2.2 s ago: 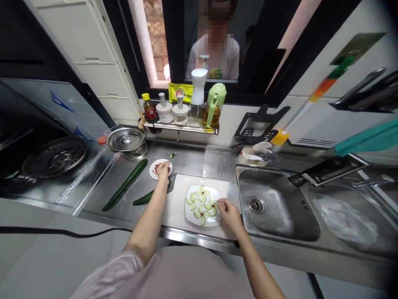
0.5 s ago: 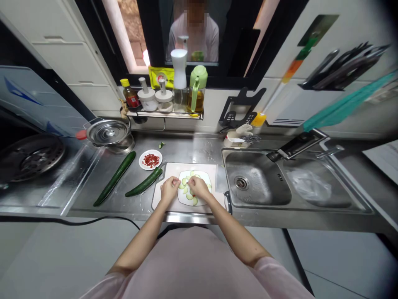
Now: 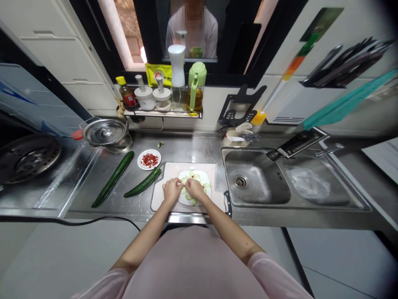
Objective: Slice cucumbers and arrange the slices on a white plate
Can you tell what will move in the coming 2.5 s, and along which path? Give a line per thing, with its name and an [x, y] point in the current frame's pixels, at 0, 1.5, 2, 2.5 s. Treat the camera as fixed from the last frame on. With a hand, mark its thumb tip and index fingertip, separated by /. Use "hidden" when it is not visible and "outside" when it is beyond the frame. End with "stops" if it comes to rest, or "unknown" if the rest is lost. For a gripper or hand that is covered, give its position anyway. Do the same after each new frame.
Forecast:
left hand: [182, 184]/[181, 183] [175, 179]/[175, 178] [174, 194]/[171, 192] [181, 197]/[180, 193]
right hand: [187, 184]/[187, 186] [203, 174]/[202, 175] [217, 193]/[216, 191] [213, 197]/[211, 193]

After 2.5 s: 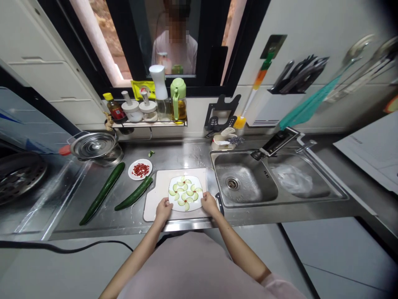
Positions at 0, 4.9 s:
left hand: [173, 203]/[171, 200] [188, 204]/[190, 206]

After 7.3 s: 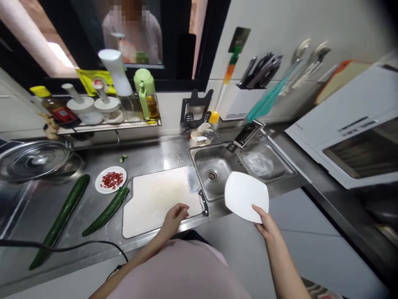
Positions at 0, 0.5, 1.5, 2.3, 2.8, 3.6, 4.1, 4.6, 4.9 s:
empty white square plate: [246, 197] [185, 163] [168, 157] stops
shorter cut cucumber: [108, 213] [108, 213] [108, 213] [108, 213] [108, 213] [108, 209] [119, 197] [142, 205] [146, 209]
black-handled kitchen knife: [198, 189] [198, 189] [198, 189] [198, 189] [198, 189] [195, 186] [196, 187] [198, 193] [190, 192]
left hand: [187, 208]/[188, 209] [170, 202]/[172, 204] [162, 208]/[164, 209] [161, 208]/[164, 210] [158, 207]/[160, 208] [124, 194]/[113, 189] [129, 194]/[119, 186] [154, 201]/[150, 191] [162, 205]/[159, 194]
right hand: [250, 206]/[250, 201] [191, 166]/[191, 164] [174, 158]/[175, 157] [174, 161]/[179, 158] [173, 160]/[182, 155] [196, 191]/[200, 187] [198, 194]/[202, 189] [201, 198]/[200, 193] [192, 197]/[194, 197]

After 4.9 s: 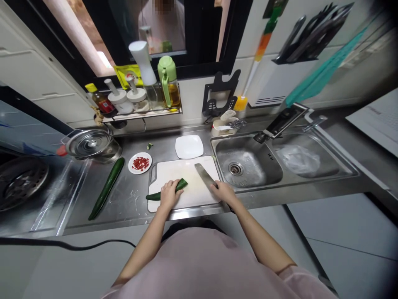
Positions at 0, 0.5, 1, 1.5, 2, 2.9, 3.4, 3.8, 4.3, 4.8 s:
black-handled kitchen knife: [210, 181] [192, 181] [191, 183] [189, 183] [189, 184] [190, 185] [189, 185] [194, 175] [203, 173] [203, 175]
left hand: [182, 189]/[180, 180] [182, 187]/[184, 181] [183, 188]/[184, 182] [183, 189]/[185, 182] [183, 189]/[185, 182] [183, 188]/[185, 182] [183, 188]/[185, 182] [181, 184]/[181, 177] [185, 171]/[184, 162] [188, 175]/[187, 170]
right hand: [211, 186]/[214, 187] [200, 187]/[200, 187] [198, 189]/[199, 190] [197, 191]/[197, 192] [197, 192]/[197, 193] [199, 193]/[197, 194] [198, 192]/[196, 192] [201, 181]/[200, 180] [207, 175]/[203, 167] [207, 176]/[202, 170]

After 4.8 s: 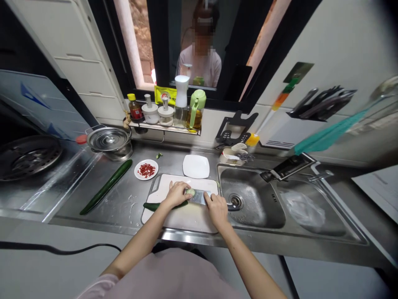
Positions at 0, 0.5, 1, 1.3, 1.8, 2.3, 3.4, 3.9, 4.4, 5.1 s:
black-handled kitchen knife: [206, 199] [210, 200] [213, 200] [213, 200] [202, 198] [193, 201] [190, 203] [190, 204] [190, 203] [190, 206]
round cucumber slice: [191, 193] [168, 179] stops
left hand: [191, 195]/[191, 189] [166, 178]/[166, 177] [161, 177]/[162, 175] [162, 178]/[163, 176] [179, 193]/[180, 190] [181, 205]/[184, 201] stops
right hand: [209, 201]/[205, 193] [216, 206]/[215, 197] [220, 207]/[219, 198] [220, 207]/[219, 199] [205, 204]/[206, 206] [198, 208]/[198, 209] [194, 211]/[195, 212] [195, 211]/[195, 212] [194, 211]/[194, 213] [195, 215]/[195, 215]

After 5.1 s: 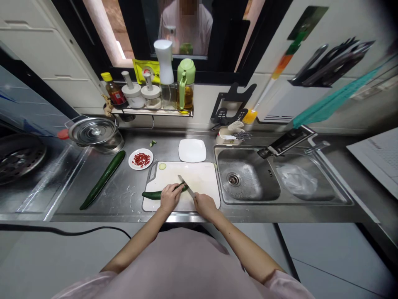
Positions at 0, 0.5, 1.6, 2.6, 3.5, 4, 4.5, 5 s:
black-handled kitchen knife: [190, 190] [189, 190] [188, 190] [205, 184] [205, 186] [206, 185] [206, 185] [206, 181]
round cucumber slice: hidden hidden hidden [191, 179] [168, 169] [167, 166] stops
left hand: [180, 190]/[184, 185] [180, 190]/[183, 185] [180, 190]/[184, 185] [187, 177]/[188, 172] [167, 167]/[165, 169] [165, 164]/[163, 166] [164, 163]/[164, 164] [157, 164]/[158, 164]
right hand: [195, 198]/[195, 198] [194, 197]/[194, 198] [193, 196]/[192, 197] [209, 187]/[206, 178] [213, 190]/[210, 181] stops

